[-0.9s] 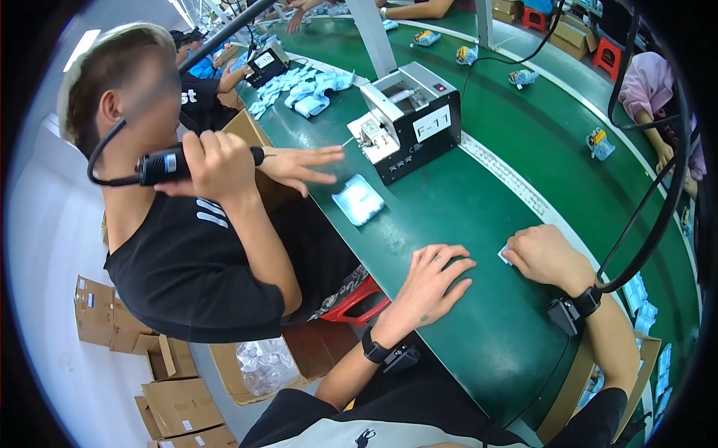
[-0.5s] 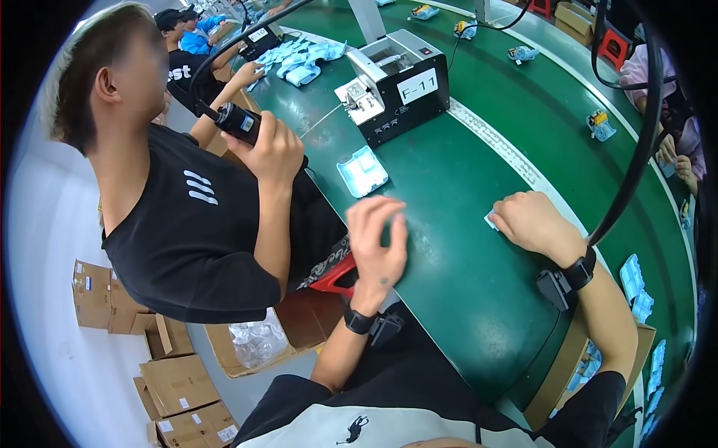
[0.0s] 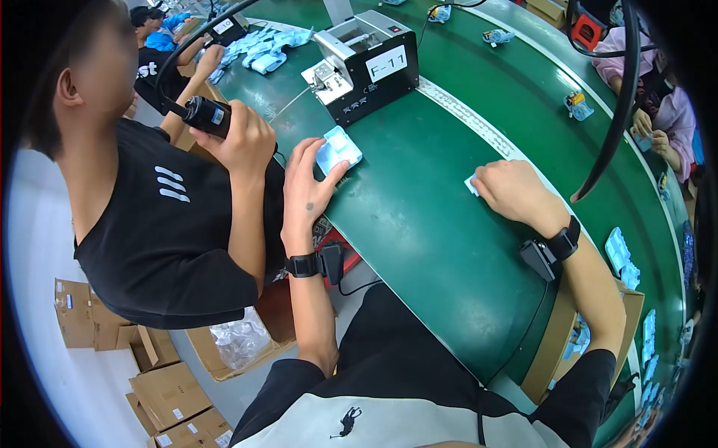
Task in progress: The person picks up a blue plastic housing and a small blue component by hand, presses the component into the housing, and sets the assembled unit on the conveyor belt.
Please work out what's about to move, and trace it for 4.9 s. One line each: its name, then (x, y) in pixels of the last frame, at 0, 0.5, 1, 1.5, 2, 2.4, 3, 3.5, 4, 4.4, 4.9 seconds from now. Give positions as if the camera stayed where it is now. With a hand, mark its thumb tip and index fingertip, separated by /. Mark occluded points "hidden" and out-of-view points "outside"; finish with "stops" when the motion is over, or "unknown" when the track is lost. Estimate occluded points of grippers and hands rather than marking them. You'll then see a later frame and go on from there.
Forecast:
light blue plastic housing: (338, 151) (402, 183) (399, 182) (411, 181) (420, 183) (417, 177) (414, 184) (424, 188) (438, 186) stops
small blue plastic component: (472, 185) (421, 191) (417, 195) (420, 193) (422, 184) (411, 177) (432, 169) (427, 169) (427, 176) (425, 187) (419, 185)
left hand: (345, 166)/(320, 140) (417, 207)/(388, 172) (420, 207)/(391, 174) (422, 205)/(394, 180) (429, 209)/(394, 182) (433, 208)/(385, 173) (421, 217)/(396, 168) (416, 222)/(403, 173) (426, 213)/(415, 184) (429, 214)/(413, 184) (426, 210)/(409, 181)
right hand: (475, 183)/(490, 187) (423, 189)/(440, 186) (414, 189)/(434, 187) (418, 186)/(442, 188) (422, 184)/(436, 171) (419, 174)/(423, 163) (433, 169)/(435, 159) (434, 165)/(430, 156) (430, 174)/(427, 166) (426, 183)/(427, 176) (425, 182)/(425, 174)

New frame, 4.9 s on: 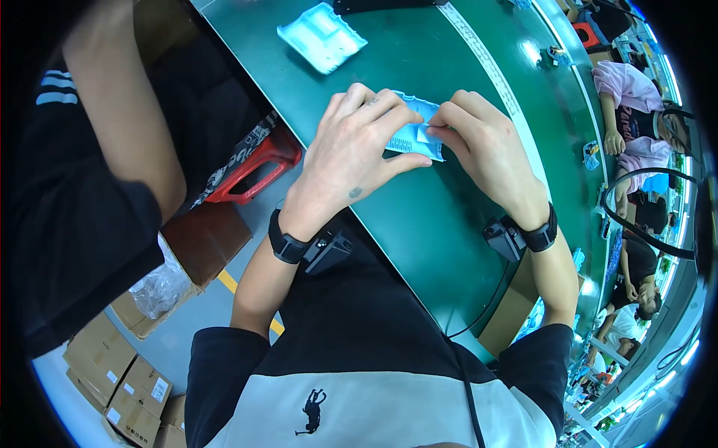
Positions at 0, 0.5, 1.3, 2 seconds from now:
light blue plastic housing: (413, 125) (416, 131) (508, 96) (508, 96)
light blue plastic housing: (322, 38) (322, 38) (322, 38) (455, 126)
left hand: (423, 163)/(413, 123) (426, 166)/(421, 125) (345, 117)/(343, 86) (401, 129)/(427, 116)
right hand: (434, 131)/(442, 125) (434, 134)/(446, 127) (538, 173)/(547, 165) (494, 303)/(511, 294)

